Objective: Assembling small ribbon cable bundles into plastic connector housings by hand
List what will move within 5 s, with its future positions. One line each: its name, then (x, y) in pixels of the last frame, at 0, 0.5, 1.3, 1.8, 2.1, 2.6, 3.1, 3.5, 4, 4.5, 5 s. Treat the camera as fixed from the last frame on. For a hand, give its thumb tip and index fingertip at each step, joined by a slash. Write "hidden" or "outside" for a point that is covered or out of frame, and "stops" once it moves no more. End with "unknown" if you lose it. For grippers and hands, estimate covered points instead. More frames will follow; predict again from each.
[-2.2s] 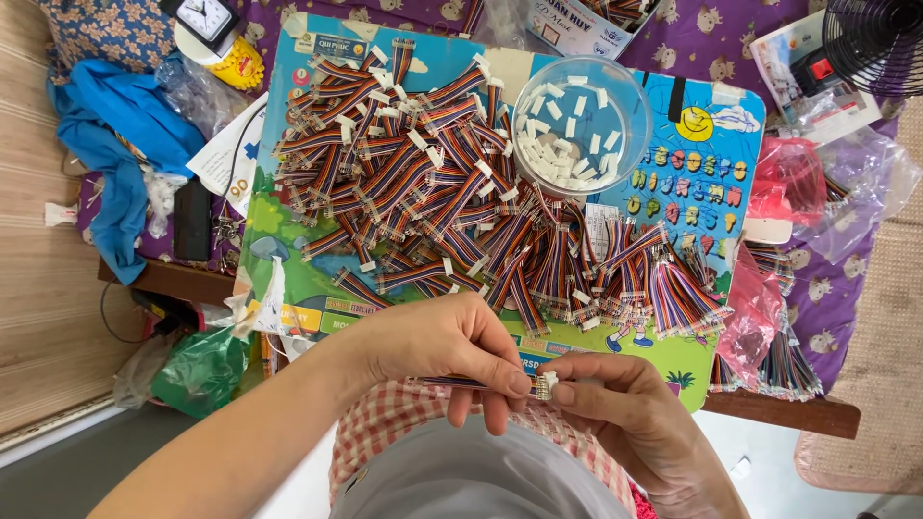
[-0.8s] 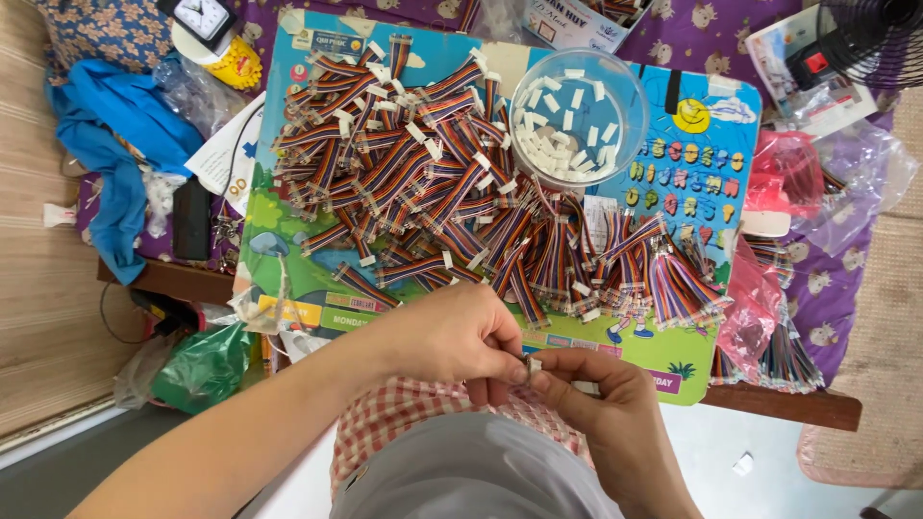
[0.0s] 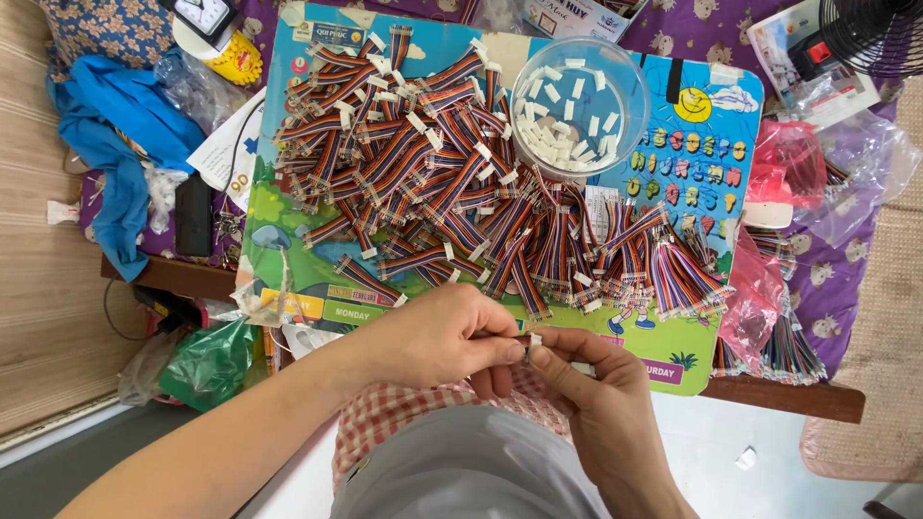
multicolored ribbon cable: (519, 340) (509, 323) (372, 240) stops
multicolored ribbon cable: (529, 288) (529, 288) (526, 263) (552, 280) (553, 282) (549, 282) (550, 357) (534, 355) (555, 294) (553, 319) (548, 336)
white plastic connector housing: (535, 342) (532, 327) (400, 240) stops
white plastic connector housing: hidden hidden hidden hidden hidden hidden hidden hidden (584, 306) (570, 319) (565, 338)
left hand: (524, 356)/(508, 383) (516, 331)/(499, 340) (516, 278)/(513, 283) (551, 288)/(547, 289) (570, 300)/(581, 308) (568, 306)/(585, 313) (589, 340)/(528, 355) (576, 330)/(580, 351) (551, 308)/(556, 335) (551, 337)/(557, 357) (546, 353)/(540, 372)
right hand: (536, 356)/(535, 337) (532, 342)/(531, 328) (510, 284)/(501, 291) (563, 312)/(564, 350) (534, 334)/(526, 363) (540, 343)/(540, 379) (582, 298)/(557, 301) (587, 292)/(574, 324) (584, 319)/(566, 300) (593, 322)/(574, 316) (569, 360)/(557, 342)

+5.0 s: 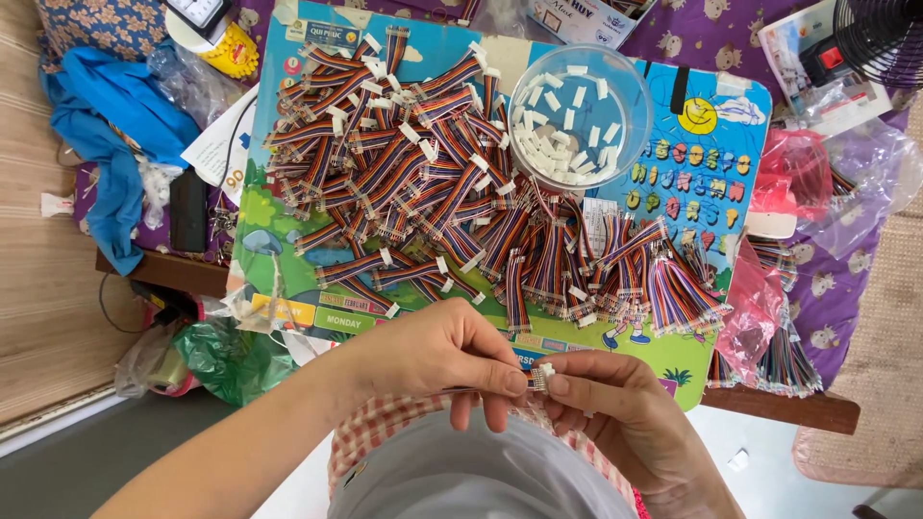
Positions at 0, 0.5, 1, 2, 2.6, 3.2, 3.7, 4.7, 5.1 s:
multicolored ribbon cable: (525, 381) (519, 388) (522, 380) (509, 363) (429, 301) (385, 285) stops
multicolored ribbon cable: (515, 291) (515, 291) (515, 291) (515, 291) (515, 291) (531, 316) (519, 314) (540, 355) (527, 372)
white plastic connector housing: (547, 373) (540, 385) (540, 377) (523, 362) (445, 294) (420, 283) stops
left hand: (526, 389)/(520, 407) (523, 404)/(506, 420) (522, 384)/(506, 403) (510, 361)/(468, 367) (434, 298)/(429, 308) (522, 329)/(546, 326) (540, 317)/(555, 321) (538, 372)/(541, 391) (532, 384)/(532, 401)
right hand: (553, 387)/(543, 367) (550, 389)/(538, 373) (540, 383)/(538, 370) (526, 368)/(524, 354) (554, 332)/(547, 334) (525, 353)/(532, 361) (516, 363)/(501, 384) (572, 358)/(563, 329) (548, 364)/(526, 355)

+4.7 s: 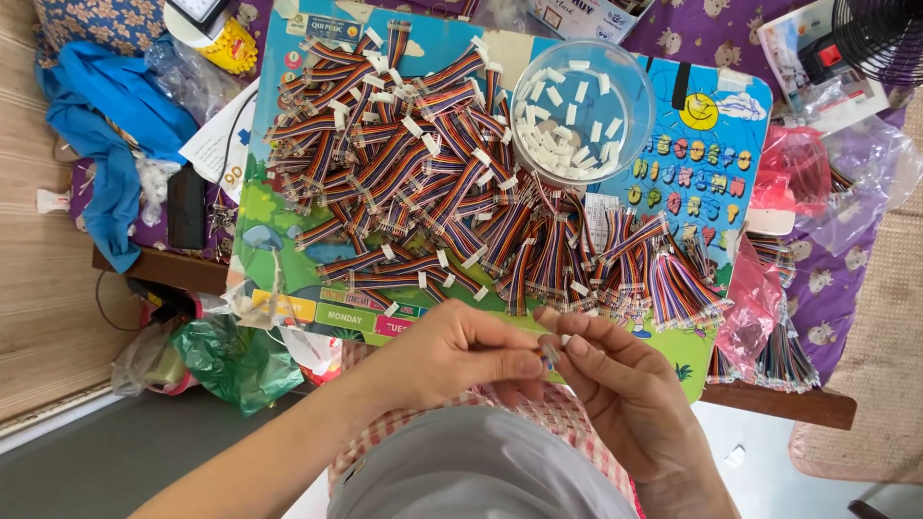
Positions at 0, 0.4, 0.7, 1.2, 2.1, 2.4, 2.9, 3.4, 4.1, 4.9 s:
multicolored ribbon cable: (545, 347) (534, 365) (533, 379) (467, 385) (463, 382) (470, 381) (515, 366) (507, 357) (509, 360) (491, 329)
white plastic connector housing: hidden (548, 365) (540, 366) (544, 375) (544, 374) (540, 374) (531, 370) (521, 359) (525, 361) (509, 330)
left hand: (541, 366)/(544, 385) (536, 378)/(535, 395) (530, 400)/(525, 421) (526, 390)/(517, 409) (521, 388)/(509, 403) (525, 384)/(508, 401) (515, 378)/(500, 390) (510, 380)/(488, 394) (507, 367)/(493, 396) (502, 336)/(481, 358)
right hand: (574, 353)/(564, 324) (549, 359)/(527, 351) (547, 375)/(528, 326) (555, 377)/(540, 363) (553, 391)/(539, 363) (548, 386)/(538, 362) (536, 380)/(533, 360) (520, 373)/(517, 356) (526, 372)/(521, 350) (522, 341)/(516, 322)

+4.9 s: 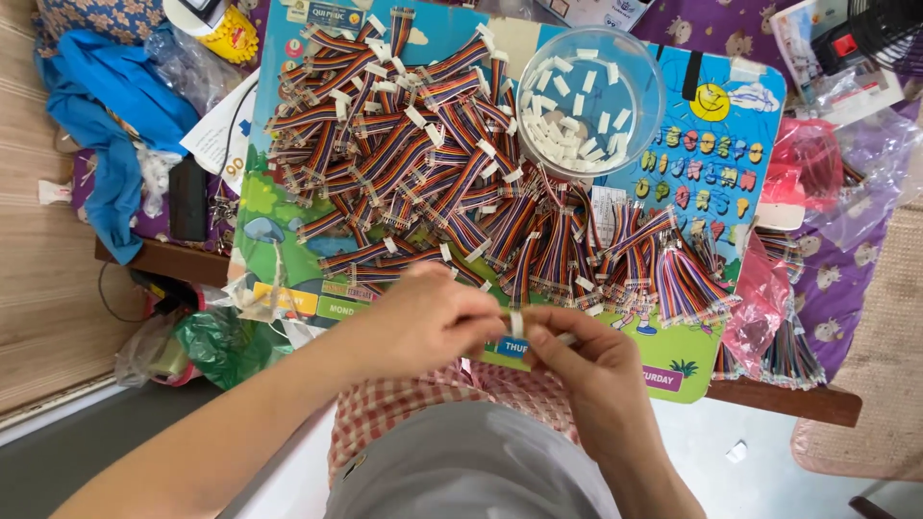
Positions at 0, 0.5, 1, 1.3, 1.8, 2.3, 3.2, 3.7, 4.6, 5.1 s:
multicolored ribbon cable: (498, 323) (375, 257) (397, 260) stops
multicolored ribbon cable: (521, 272) (521, 272) (521, 272) (533, 276) (549, 320) (564, 336) (554, 477) (510, 440) (483, 487) (506, 503)
white plastic connector housing: (516, 324) (430, 250) stops
white plastic connector housing: hidden hidden hidden hidden hidden hidden hidden (572, 344) (556, 385) (561, 387)
left hand: (508, 330)/(487, 353) (458, 289)/(463, 283) (492, 297)/(500, 302) (510, 305)/(515, 314) (524, 310)/(541, 310) (539, 330)/(533, 345) (568, 395)/(508, 417) (556, 353)/(557, 374) (540, 409)/(525, 429) (543, 411)/(529, 430)
right hand: (529, 335)/(522, 316) (518, 305)/(532, 311) (525, 307)/(529, 310) (514, 304)/(539, 308) (540, 352)/(538, 353) (543, 369)/(548, 398) (578, 349)/(546, 372) (602, 352)/(566, 301) (568, 394)/(549, 367) (574, 398)/(554, 369)

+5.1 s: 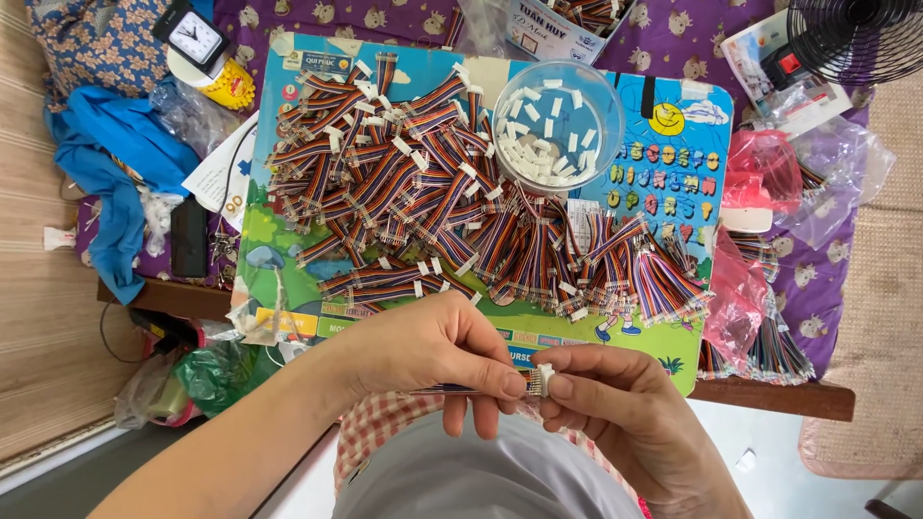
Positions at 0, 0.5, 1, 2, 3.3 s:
multicolored ribbon cable: (461, 388) (463, 382) (464, 384) (506, 363) (467, 317)
white plastic connector housing: (545, 378) (539, 373) (531, 380) (530, 366) (485, 317)
left hand: (524, 390)/(514, 412) (523, 383)/(508, 399) (512, 393)/(498, 403) (519, 382)/(492, 398) (479, 317)/(464, 333)
right hand: (557, 386)/(538, 362) (543, 385)/(538, 362) (540, 390)/(531, 366) (529, 379)/(528, 362) (494, 319)/(488, 308)

